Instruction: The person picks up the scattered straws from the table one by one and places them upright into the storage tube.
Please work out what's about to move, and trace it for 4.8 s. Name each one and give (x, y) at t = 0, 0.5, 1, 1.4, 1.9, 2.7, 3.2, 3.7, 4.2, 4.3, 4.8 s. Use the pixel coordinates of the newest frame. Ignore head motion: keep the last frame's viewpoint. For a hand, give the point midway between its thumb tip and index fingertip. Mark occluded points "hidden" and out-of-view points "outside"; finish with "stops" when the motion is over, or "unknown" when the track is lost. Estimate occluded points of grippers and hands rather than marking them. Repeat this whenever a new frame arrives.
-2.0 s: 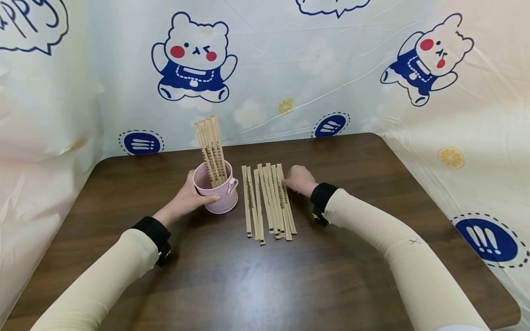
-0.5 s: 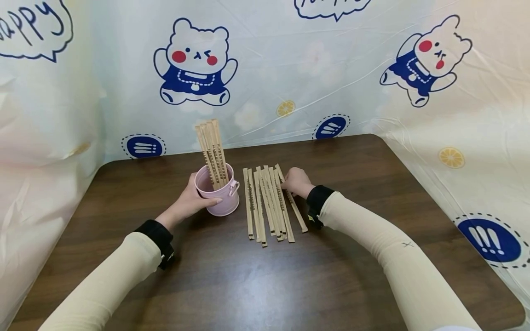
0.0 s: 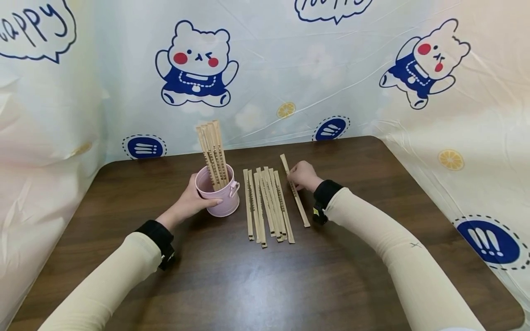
paper-wrapped straw: (295, 190) (292, 167) (287, 144) (284, 126) (265, 117) (225, 125) (218, 140) (218, 152) stops
right hand: (283, 179) (280, 154) (277, 131) (274, 114) (255, 106) (215, 115) (208, 132) (210, 152) (212, 162) (212, 162) (220, 153)

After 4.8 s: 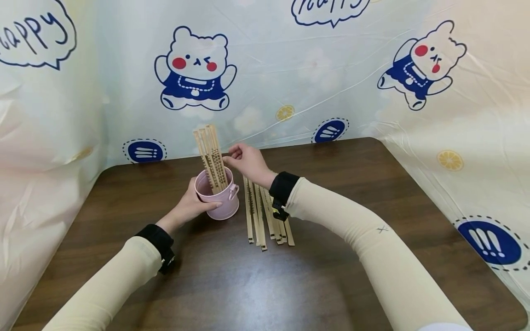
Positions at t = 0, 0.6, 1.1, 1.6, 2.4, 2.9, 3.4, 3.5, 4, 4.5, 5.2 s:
paper-wrapped straw: (285, 217) (285, 217) (285, 217) (283, 210) (287, 203) (288, 192) (288, 173) (288, 165) (285, 139) (271, 111) (228, 115)
right hand: (219, 156) (266, 171) (274, 188) (275, 191) (277, 185) (280, 175) (279, 154) (279, 147) (276, 122) (263, 96) (220, 102)

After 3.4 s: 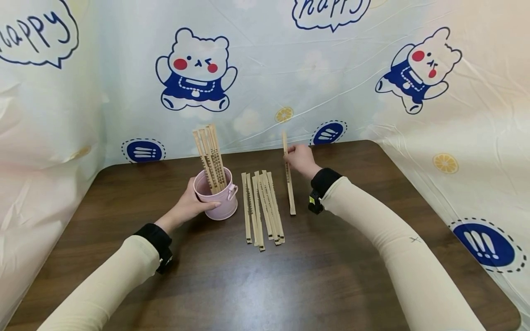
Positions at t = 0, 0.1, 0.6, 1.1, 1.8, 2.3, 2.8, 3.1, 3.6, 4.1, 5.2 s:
paper-wrapped straw: (288, 174) (288, 166) (286, 140) (272, 113) (230, 116) (219, 146) (216, 159) (214, 161) (215, 160) hidden hidden
right hand: (278, 155) (278, 149) (276, 123) (263, 98) (221, 103) (208, 137) (206, 160) (207, 166) (216, 155) (256, 158) (271, 192)

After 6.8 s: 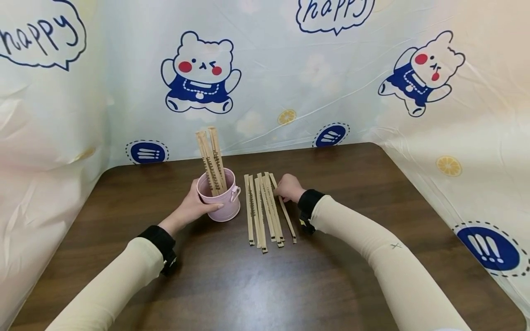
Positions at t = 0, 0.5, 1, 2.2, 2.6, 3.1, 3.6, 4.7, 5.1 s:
paper-wrapped straw: (282, 207) (284, 202) (281, 170) (228, 136) (223, 155) (223, 162) (221, 163) (220, 162) hidden
right hand: (272, 192) (273, 187) (270, 151) (221, 125) (216, 150) (218, 162) (217, 166) (258, 162) (268, 188)

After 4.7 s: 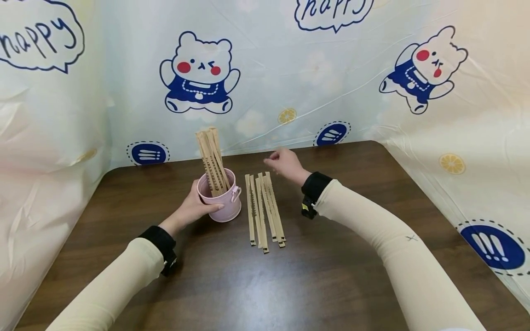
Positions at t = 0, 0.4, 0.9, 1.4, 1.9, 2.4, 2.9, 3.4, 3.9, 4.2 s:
paper-wrapped straw: (275, 206) (275, 206) (275, 206) (277, 205) (277, 204) (281, 196) (281, 177) (274, 134) (260, 116) (237, 117)
right hand: (258, 162) (269, 188) (269, 192) (267, 192) (266, 191) (270, 183) (269, 162) (267, 119) (252, 104) (230, 107)

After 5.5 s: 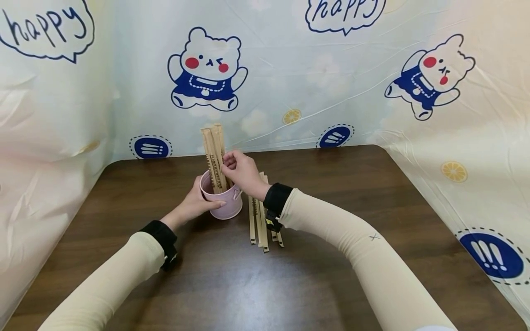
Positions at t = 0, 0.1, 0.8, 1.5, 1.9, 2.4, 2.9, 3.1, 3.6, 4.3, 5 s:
paper-wrapped straw: (272, 212) (272, 212) (272, 212) (272, 212) (272, 212) (272, 212) (274, 210) (274, 211) (278, 210) (284, 179) (281, 139)
right hand: (215, 163) (215, 164) (224, 148) (254, 156) (259, 179) (266, 190) (265, 192) (267, 192) (269, 193) (275, 160) (273, 120)

